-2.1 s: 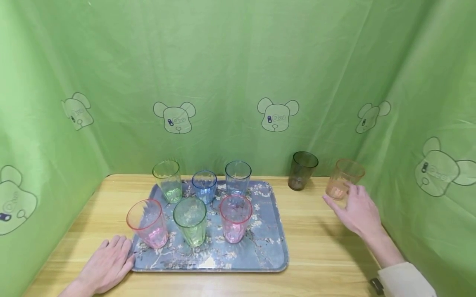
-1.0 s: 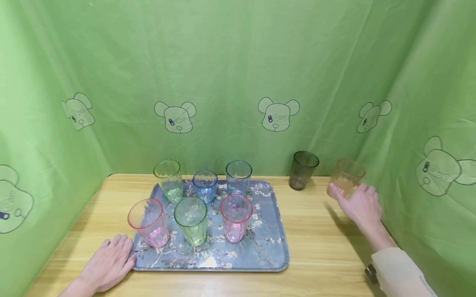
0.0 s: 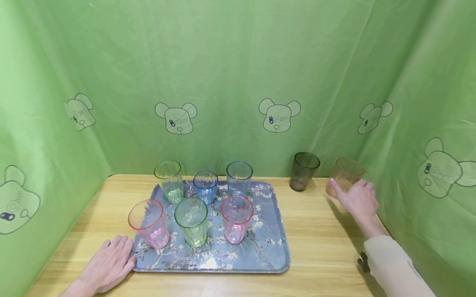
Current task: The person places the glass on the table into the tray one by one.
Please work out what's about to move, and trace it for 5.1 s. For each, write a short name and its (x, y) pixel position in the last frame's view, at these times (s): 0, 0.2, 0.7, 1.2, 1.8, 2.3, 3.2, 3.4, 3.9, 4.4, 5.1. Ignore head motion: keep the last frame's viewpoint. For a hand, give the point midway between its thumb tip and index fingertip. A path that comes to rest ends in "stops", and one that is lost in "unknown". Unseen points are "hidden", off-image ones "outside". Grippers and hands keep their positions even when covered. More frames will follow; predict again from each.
translucent pink glass: (344, 177) (344, 176) (343, 174) (342, 175) (342, 176) (340, 177) (338, 179) (337, 179) (334, 181) (329, 182) (319, 183)
right hand: (359, 181) (358, 180) (357, 176) (357, 176) (356, 178) (354, 178) (353, 179) (353, 180) (349, 182) (344, 183) (335, 185)

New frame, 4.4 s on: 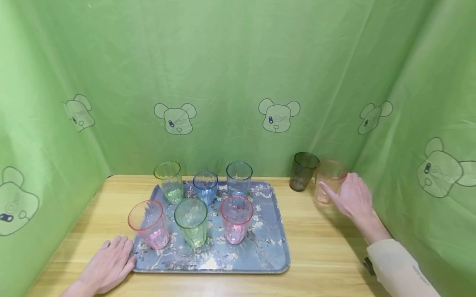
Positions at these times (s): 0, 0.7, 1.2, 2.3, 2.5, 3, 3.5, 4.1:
translucent pink glass: (329, 181) (319, 182) (311, 182) (291, 180) (287, 179) (278, 178) (271, 179) (265, 183)
right hand: (344, 183) (335, 185) (327, 185) (306, 182) (302, 180) (293, 179) (286, 179) (280, 182)

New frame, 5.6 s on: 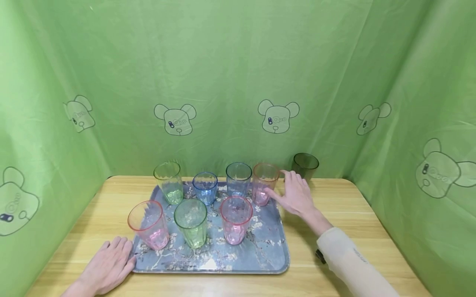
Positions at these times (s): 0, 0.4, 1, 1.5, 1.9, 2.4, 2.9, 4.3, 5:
right hand: (285, 179) (296, 177) (312, 169) (322, 167) (323, 168) (320, 168) (319, 168) (318, 170) (318, 174)

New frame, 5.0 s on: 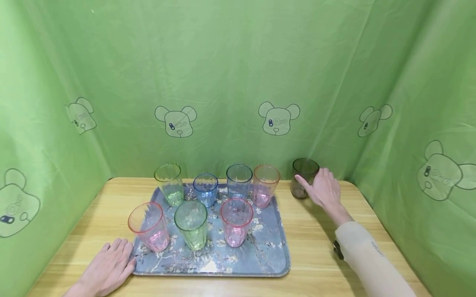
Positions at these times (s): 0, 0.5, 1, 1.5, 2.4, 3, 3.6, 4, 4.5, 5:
dark smoky glass: (303, 178) (302, 181) (302, 184) (300, 188) (297, 196) (290, 203) (278, 210) (272, 216) stops
right hand: (319, 176) (318, 178) (318, 181) (316, 185) (313, 193) (306, 198) (293, 206) (286, 211) stops

